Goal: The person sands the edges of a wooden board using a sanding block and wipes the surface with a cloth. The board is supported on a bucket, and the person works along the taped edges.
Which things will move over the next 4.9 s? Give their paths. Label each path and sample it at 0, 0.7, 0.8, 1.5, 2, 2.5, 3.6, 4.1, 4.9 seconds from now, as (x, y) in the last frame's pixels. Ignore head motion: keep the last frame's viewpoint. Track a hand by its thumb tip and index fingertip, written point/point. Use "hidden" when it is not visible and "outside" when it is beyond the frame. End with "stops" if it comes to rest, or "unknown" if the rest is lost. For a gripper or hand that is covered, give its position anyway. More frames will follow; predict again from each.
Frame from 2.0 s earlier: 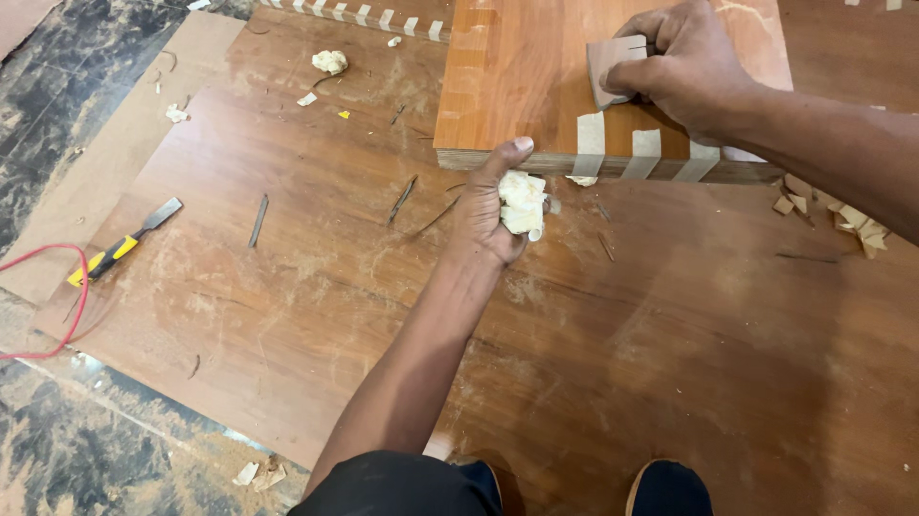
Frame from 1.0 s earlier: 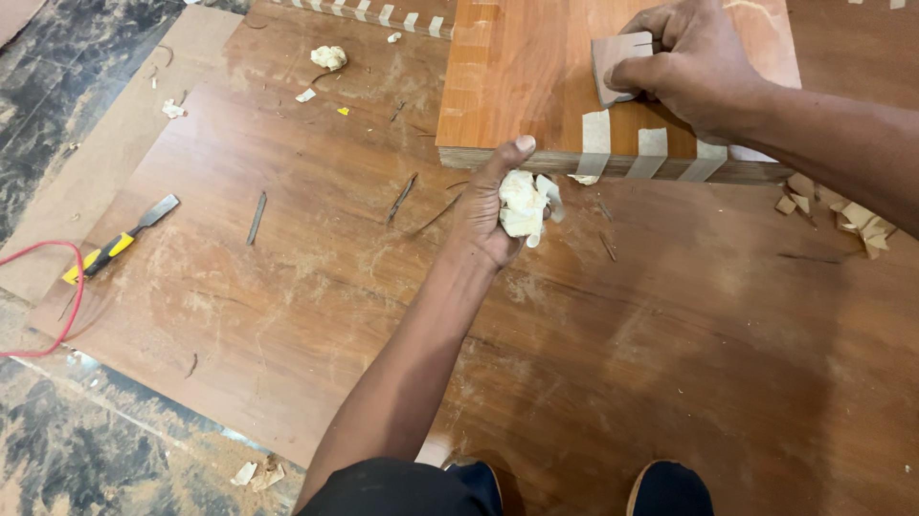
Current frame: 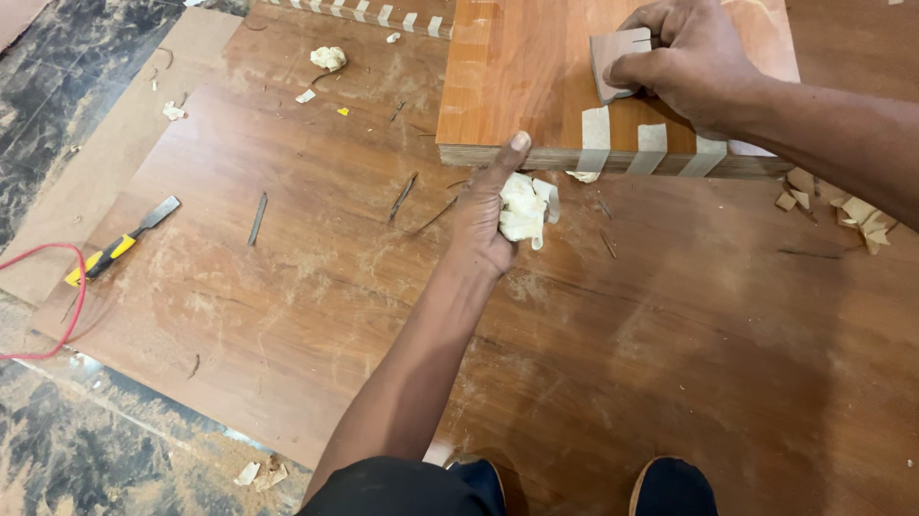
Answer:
crumpled white masking tape wad: (523, 208) (522, 201) (523, 223) (522, 244) (536, 238) (538, 230) (520, 220) (503, 217) (479, 264)
left hand: (523, 146)/(526, 154) (506, 157)/(515, 148) (520, 184)/(523, 175) (529, 187)/(528, 177) (529, 188)/(525, 180) (528, 185)/(526, 185) (531, 181)/(536, 171) (478, 168)/(505, 165) (480, 219)/(478, 205)
right hand: (612, 76)/(611, 60) (606, 66)/(610, 65) (608, 68)/(608, 61) (618, 76)/(614, 63) (614, 79)/(615, 70) (616, 78)/(614, 72) (617, 79)/(633, 97) (614, 77)/(624, 94) (622, 73)/(623, 69)

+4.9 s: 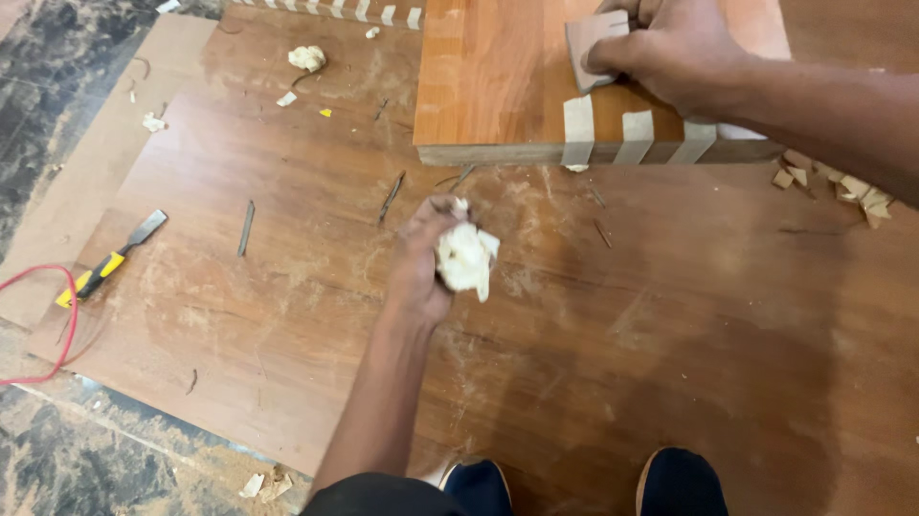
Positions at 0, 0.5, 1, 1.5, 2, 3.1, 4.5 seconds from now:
crumpled white masking tape wad: (464, 258) (437, 72) (451, 69) (456, 60) (458, 66) (449, 58) (458, 117)
flat brown sanding block: (596, 49) (598, 54) (591, 50) (592, 51) (590, 56) (572, 54) (642, 9)
left hand: (462, 214)/(460, 200) outside/(470, 27) (483, 22)/(494, 20) outside/(481, 25) (507, 23)/(512, 28) (504, 16)/(500, 12) (531, 117)/(522, 96)
right hand: (593, 61)/(595, 57) (598, 53)/(590, 44) (594, 50)/(584, 48) (593, 55)/(586, 45) (589, 70)/(582, 52) (574, 70)/(569, 65) (639, 11)/outside

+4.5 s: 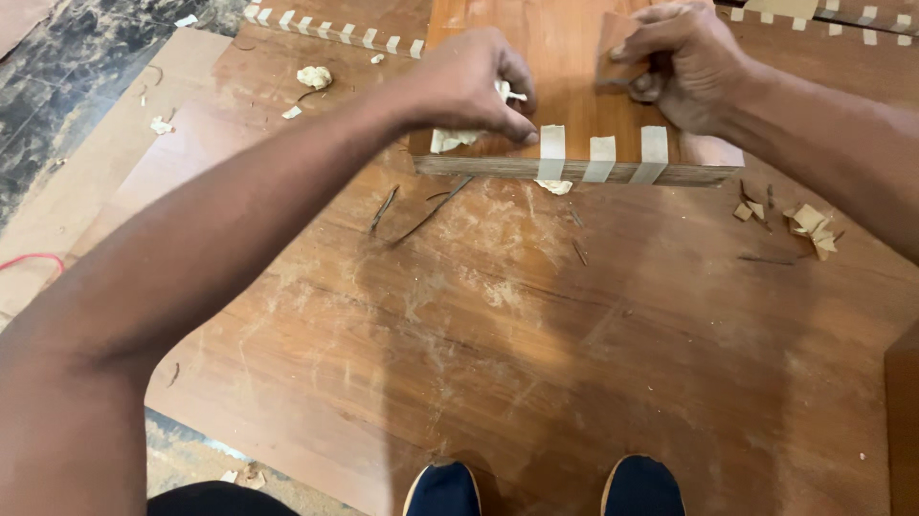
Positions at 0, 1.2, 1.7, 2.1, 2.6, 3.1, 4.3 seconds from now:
crumpled white masking tape wad: (462, 129) (523, 270) (544, 253) (566, 236) (543, 186) (534, 128) (504, 160)
flat brown sanding block: (622, 52) (611, 78) (612, 80) (631, 106) (619, 116) (620, 107) (600, 113)
strip of masking tape: (551, 151) (544, 211) hidden hidden hidden hidden hidden
left hand: (526, 133)/(519, 115) (533, 275)/(529, 232) (523, 278)/(506, 276) (562, 236)/(575, 221) (549, 188)/(557, 156) (546, 138)/(540, 129) (536, 139)/(535, 127)
right hand: (619, 54)/(649, 42) (609, 78)/(615, 77) (612, 81)/(615, 78) (632, 111)/(632, 111) (624, 112)/(620, 109) (622, 118)/(619, 110) (603, 121)/(597, 113)

